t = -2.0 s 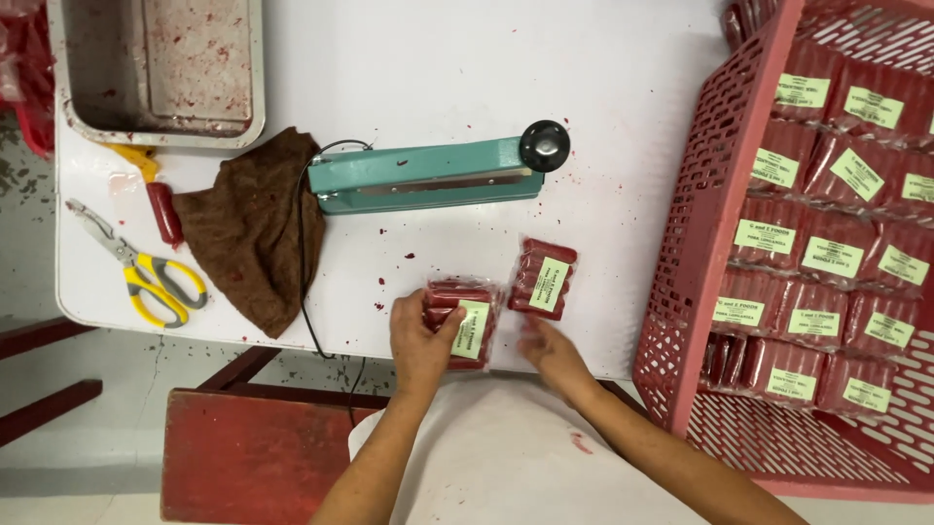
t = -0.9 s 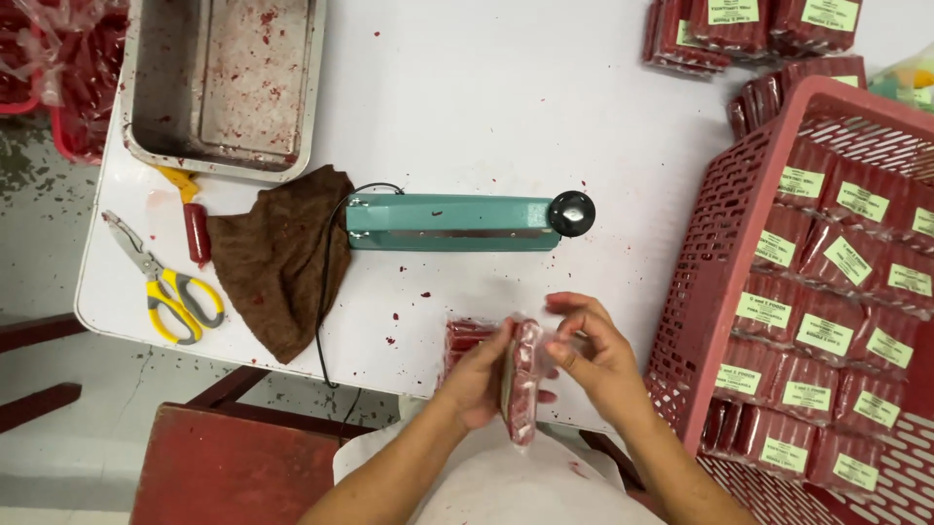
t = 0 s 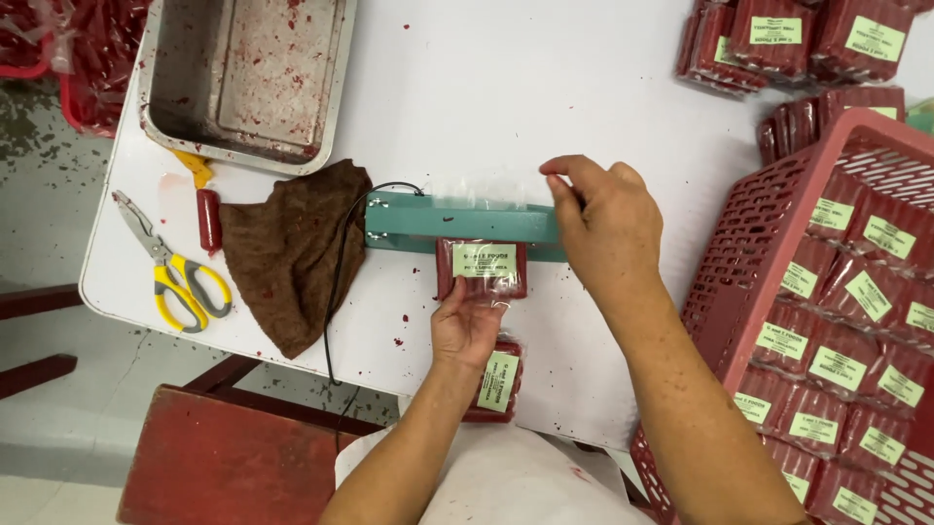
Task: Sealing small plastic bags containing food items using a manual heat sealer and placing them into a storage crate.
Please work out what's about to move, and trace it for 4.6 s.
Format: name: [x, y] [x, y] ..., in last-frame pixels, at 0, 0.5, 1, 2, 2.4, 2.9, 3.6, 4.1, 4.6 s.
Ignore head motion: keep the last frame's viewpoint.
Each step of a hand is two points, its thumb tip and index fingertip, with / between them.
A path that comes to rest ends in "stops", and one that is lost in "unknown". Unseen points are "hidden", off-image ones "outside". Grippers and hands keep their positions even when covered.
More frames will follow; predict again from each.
labelled bag of red sausages: [482, 267] [475, 267] [470, 272] [471, 268] [471, 269] [477, 277] [462, 402] [486, 381] [532, 399]
small stack of sausage bags: [495, 381] [495, 381] [495, 381] [495, 381] [495, 381] [495, 381] [495, 381] [500, 340] [580, 349]
left hand: [462, 281]/[468, 275] [458, 282]/[462, 273] [465, 281]/[461, 270] [468, 277]/[464, 265] [466, 281]/[464, 272] [468, 291]/[468, 281] [465, 393]/[456, 367] [497, 371]/[448, 332] [557, 407]/[547, 349]
right hand: [559, 182]/[550, 177] [582, 185]/[565, 176] [580, 185]/[561, 180] [580, 185]/[561, 183] [581, 185]/[562, 184] [580, 178]/[563, 180] [507, 453]/[494, 399] [541, 331]/[528, 336] [585, 400]/[621, 350]

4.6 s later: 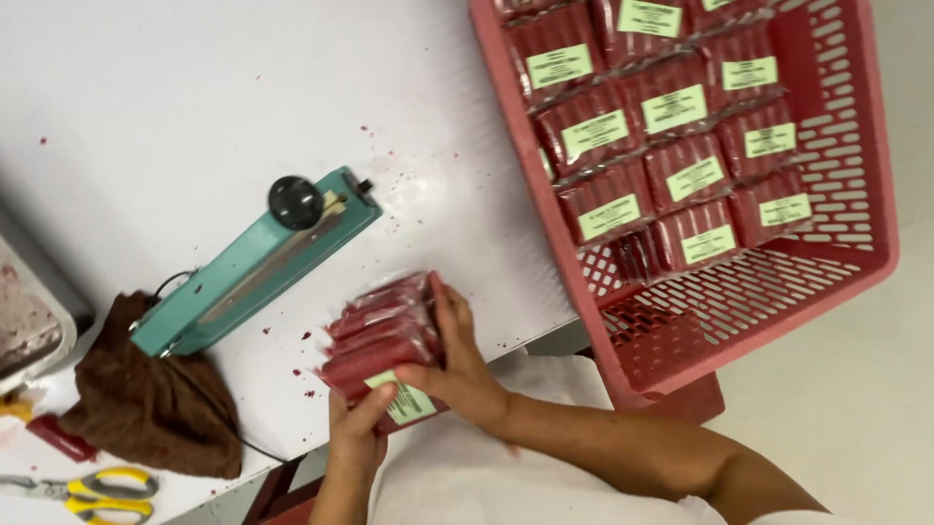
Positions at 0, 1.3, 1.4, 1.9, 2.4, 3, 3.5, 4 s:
labelled bag of red sausages: [387, 386] [627, 275] [627, 275] [627, 275] hidden hidden hidden hidden
left hand: [397, 384]/[376, 330] [502, 335]/[505, 295] [462, 347]/[464, 311] [300, 275]/[312, 236] outside outside outside outside
right hand: [403, 366]/[443, 276] [671, 279]/[637, 272] [665, 301]/[653, 295] [487, 255]/[480, 222] outside outside outside outside

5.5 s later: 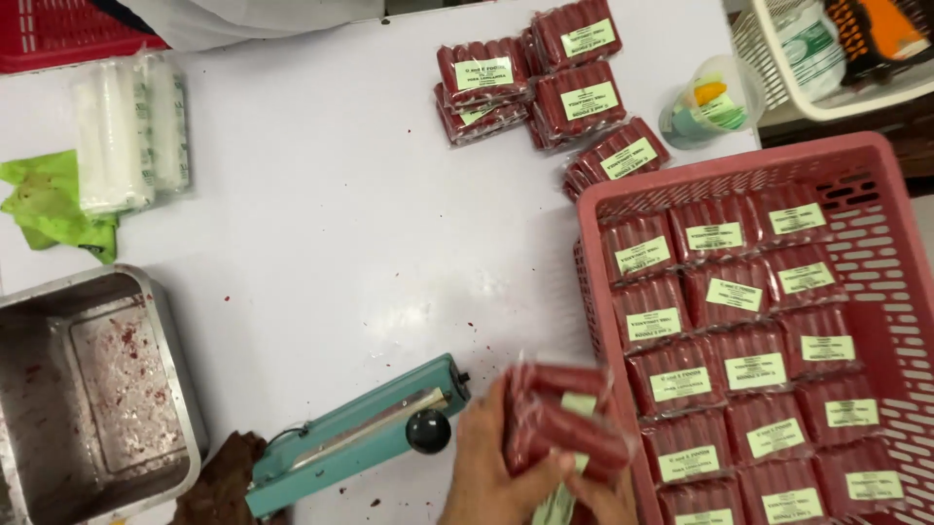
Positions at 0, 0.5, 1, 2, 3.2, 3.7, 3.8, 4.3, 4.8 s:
labelled bag of red sausages: [566, 455] [524, 499] [496, 513] outside outside outside outside outside outside
labelled bag of red sausages: [556, 382] [510, 443] [490, 465] stops
left hand: [568, 447]/[522, 371] [522, 488]/[474, 442] [495, 481]/[493, 461] outside/[415, 503] outside outside outside outside outside
right hand: [549, 469]/[573, 388] [527, 485]/[548, 431] [533, 493]/[526, 456] [504, 441]/[495, 434] outside outside outside outside outside

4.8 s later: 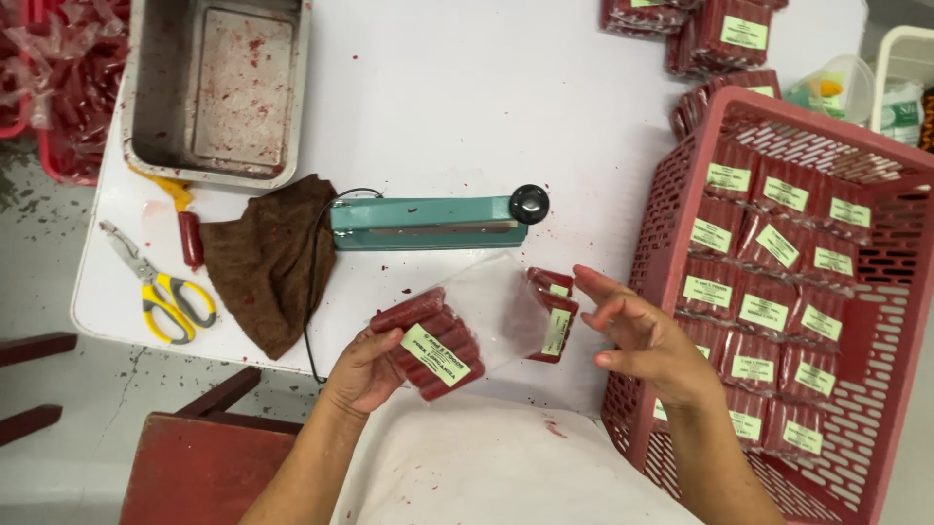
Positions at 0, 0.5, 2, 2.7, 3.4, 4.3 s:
labelled bag of red sausages: [429, 344] [342, 358] [435, 248] stops
left hand: [400, 328]/[427, 297] [322, 353]/[354, 308] [425, 266]/[426, 252] stops
right hand: [588, 363]/[596, 336] [512, 324]/[495, 314] [509, 177]/[498, 177] stops

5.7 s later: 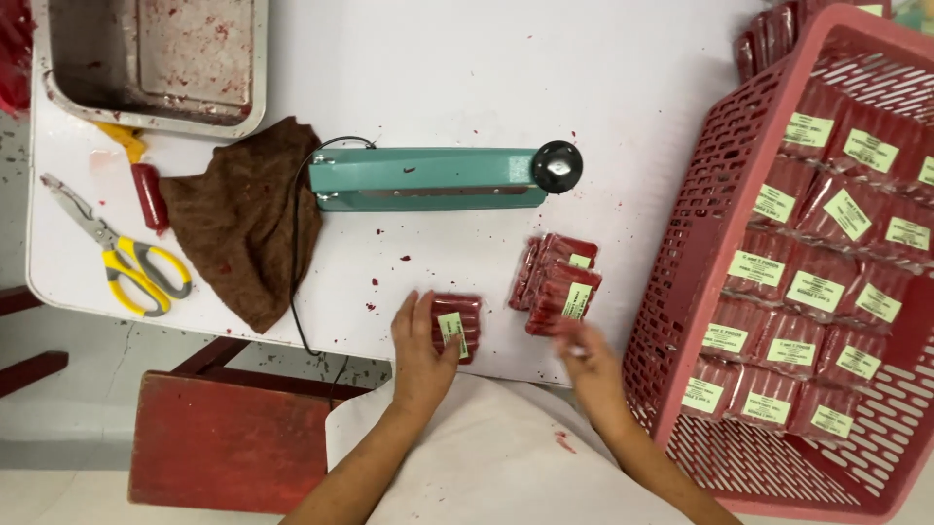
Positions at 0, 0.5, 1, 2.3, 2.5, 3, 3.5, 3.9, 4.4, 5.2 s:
labelled bag of red sausages: [563, 300] [555, 305] [492, 329] [447, 222] [448, 220] [445, 223] [446, 228] [447, 231] [447, 223] [430, 335]
left hand: [457, 336]/[434, 291] [557, 294]/[537, 287] [485, 315]/[505, 293] [432, 237]/[411, 218] [431, 234]/[410, 216] [429, 233]/[410, 213] [432, 246]/[416, 227] [430, 254]/[420, 238] [433, 242]/[423, 227] [422, 320]/[413, 303]
right hand: [548, 342]/[551, 324] [559, 321]/[576, 299] [511, 317]/[513, 261] [533, 136]/[518, 128] [537, 136]/[520, 130] [536, 138]/[519, 131] [537, 138]/[520, 130] [537, 137]/[519, 131] [539, 137]/[521, 130] [432, 352]/[440, 292]

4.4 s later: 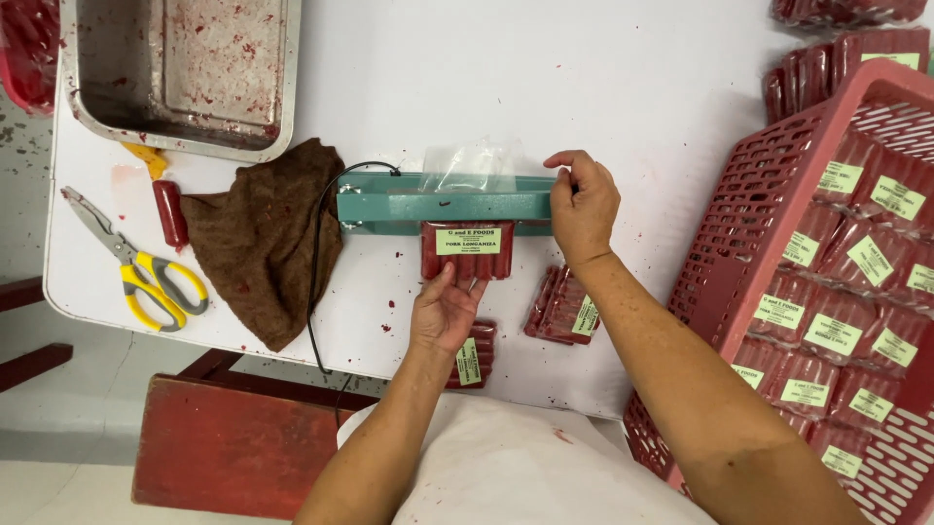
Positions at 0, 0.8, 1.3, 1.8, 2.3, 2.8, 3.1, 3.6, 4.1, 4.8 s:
labelled bag of red sausages: [467, 249] [449, 369] [469, 358] [486, 361] [474, 357] stops
labelled bag of red sausages: [574, 306] [574, 306] [574, 306] [557, 342] [481, 391] [501, 309] [478, 251] stops
left hand: [453, 269]/[443, 252] [441, 354]/[432, 334] [477, 354]/[447, 325] [507, 340]/[482, 304] [472, 332]/[503, 340] [495, 304]/[489, 278] [461, 262]/[456, 245] [463, 271]/[452, 253] [459, 271]/[447, 253] [457, 265]/[444, 246]
right hand: [569, 175]/[551, 168] [453, 393]/[462, 328] [570, 322]/[624, 293] [543, 351]/[588, 303] [523, 356]/[535, 354] [554, 208]/[564, 188] [557, 197]/[551, 186] [572, 173]/[556, 166] stops

